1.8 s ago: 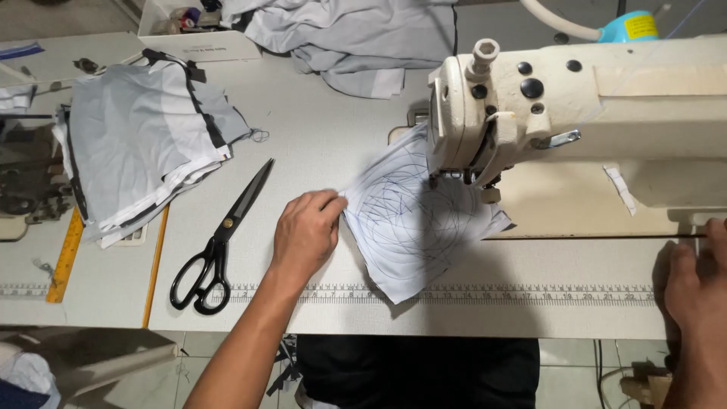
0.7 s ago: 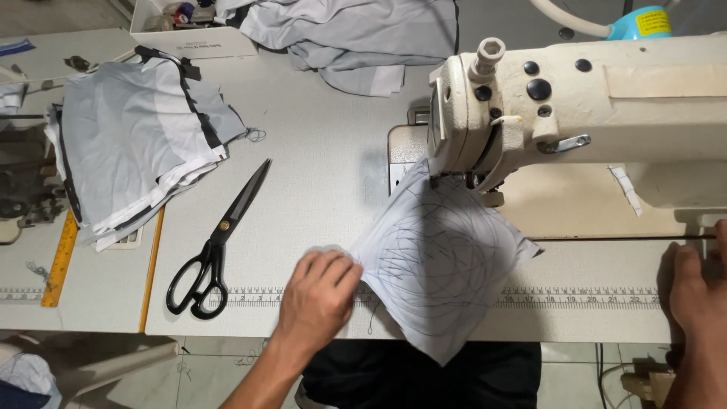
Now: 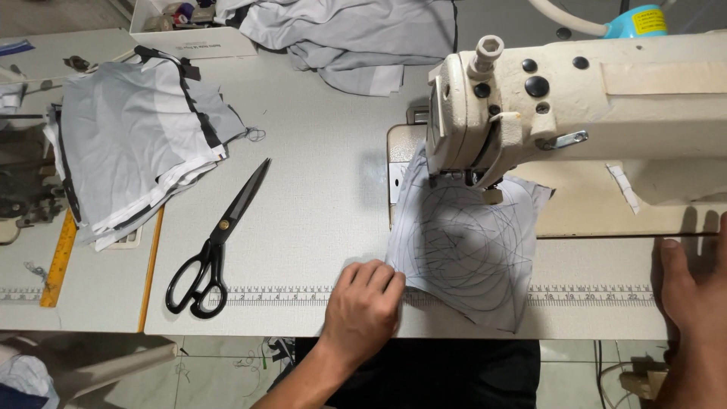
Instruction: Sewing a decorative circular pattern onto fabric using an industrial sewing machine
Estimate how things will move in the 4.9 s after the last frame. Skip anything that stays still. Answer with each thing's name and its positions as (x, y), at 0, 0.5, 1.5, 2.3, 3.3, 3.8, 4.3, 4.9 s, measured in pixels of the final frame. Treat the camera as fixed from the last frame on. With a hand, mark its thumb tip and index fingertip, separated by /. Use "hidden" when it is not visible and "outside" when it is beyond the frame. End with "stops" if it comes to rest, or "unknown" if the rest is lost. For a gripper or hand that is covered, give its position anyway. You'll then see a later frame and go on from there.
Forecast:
pale blue fabric square with circular stitching: (466, 241) (452, 230) (441, 189) (421, 165) (407, 167) (414, 167) (409, 175) (406, 169)
left hand: (392, 282)/(398, 278) (371, 259)/(378, 242) (378, 235)/(382, 227) (441, 244)/(447, 245) (444, 224)/(446, 233) (367, 223)/(373, 213) (398, 243)/(401, 248) (405, 248)/(417, 259)
right hand: (672, 242)/outside (679, 242)/(709, 227) (710, 240)/(703, 237) (707, 252)/(693, 263) (701, 259)/(693, 267) (699, 257)/(698, 267) (706, 255)/(699, 249) (708, 228)/(685, 238)

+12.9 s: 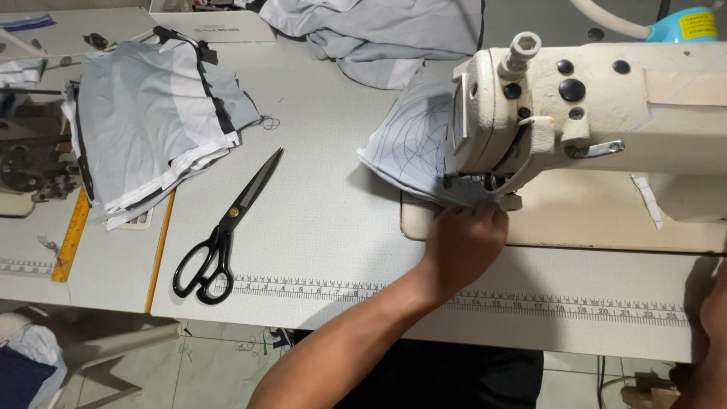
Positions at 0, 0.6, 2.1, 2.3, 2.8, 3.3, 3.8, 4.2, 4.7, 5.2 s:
pale blue fabric square with circular stitching: (429, 145) (421, 147) (397, 173) stops
left hand: (489, 209)/(488, 233) (377, 188)/(380, 180) (430, 263)/(434, 263) (440, 269)/(443, 271) (446, 265)/(447, 273) (452, 259)/(451, 264) (450, 252)/(456, 264) (456, 246)/(457, 253) (457, 240)/(459, 250) (461, 235)/(464, 248)

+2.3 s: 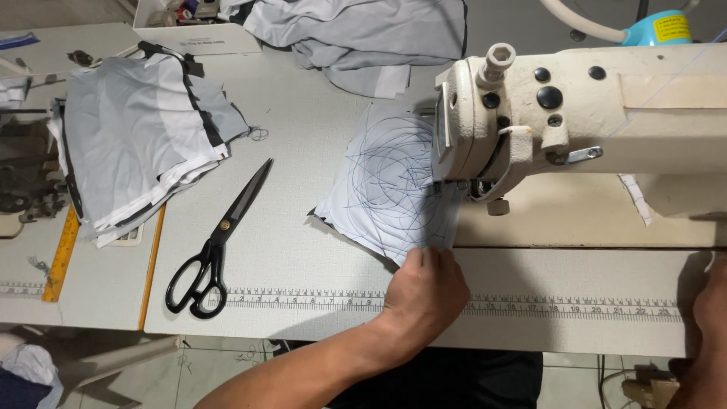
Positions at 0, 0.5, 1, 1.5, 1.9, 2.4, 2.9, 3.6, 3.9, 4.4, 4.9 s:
pale blue fabric square with circular stitching: (392, 186) (393, 186) (390, 185) (392, 185) (393, 184) (394, 185) (393, 182) (393, 179) (391, 178) (392, 175) (391, 170)
left hand: (437, 275)/(439, 277) (442, 271)/(443, 280) (448, 265)/(447, 270) (446, 259)/(452, 270) (451, 252)/(452, 259) (452, 246)/(454, 256) (456, 241)/(459, 254) (454, 235)/(461, 251) (450, 233)/(459, 249) (449, 226)/(459, 242) (458, 239)/(459, 240)

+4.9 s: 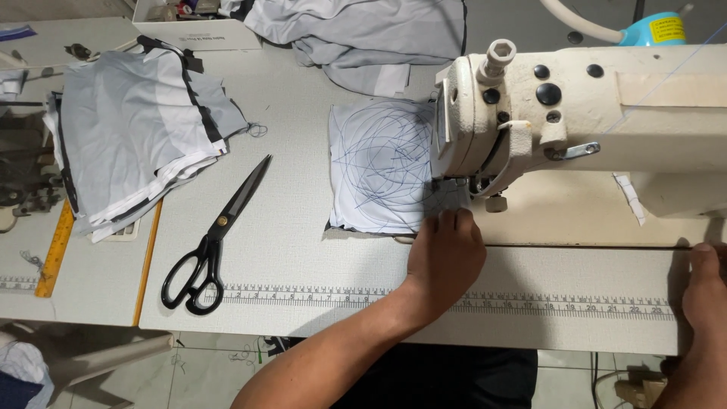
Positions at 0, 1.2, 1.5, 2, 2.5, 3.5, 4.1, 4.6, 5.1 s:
pale blue fabric square with circular stitching: (393, 168) (394, 156) (395, 154) (394, 154) (397, 158) (394, 166) (390, 176) (391, 184) (391, 187)
left hand: (458, 237)/(460, 238) (426, 192)/(405, 144) (425, 191)/(406, 144) (426, 192)/(406, 144) (427, 199)/(409, 150) (425, 209)/(406, 161) (439, 228)/(403, 173) (451, 250)/(409, 186) (452, 251)/(411, 190)
right hand: (702, 247)/(677, 264) (704, 247)/(701, 250) (705, 245)/(697, 254) unknown

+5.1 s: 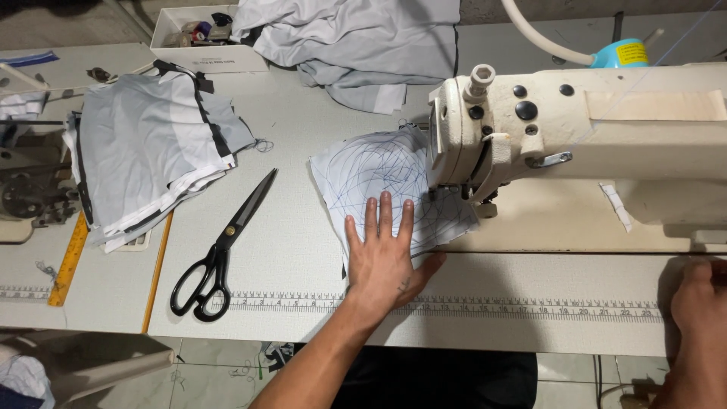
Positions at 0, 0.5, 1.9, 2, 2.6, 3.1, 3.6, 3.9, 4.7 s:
pale blue fabric square with circular stitching: (390, 195) (390, 198) (393, 204) (392, 205) (392, 208) (392, 211) (390, 213) stops
left hand: (447, 255)/(408, 198) (447, 259)/(408, 202) (439, 265)/(407, 210) (438, 265)/(407, 210) (434, 268)/(407, 214) (430, 273)/(406, 218) (424, 279)/(404, 223) (424, 280)/(403, 226) (418, 287)/(401, 232)

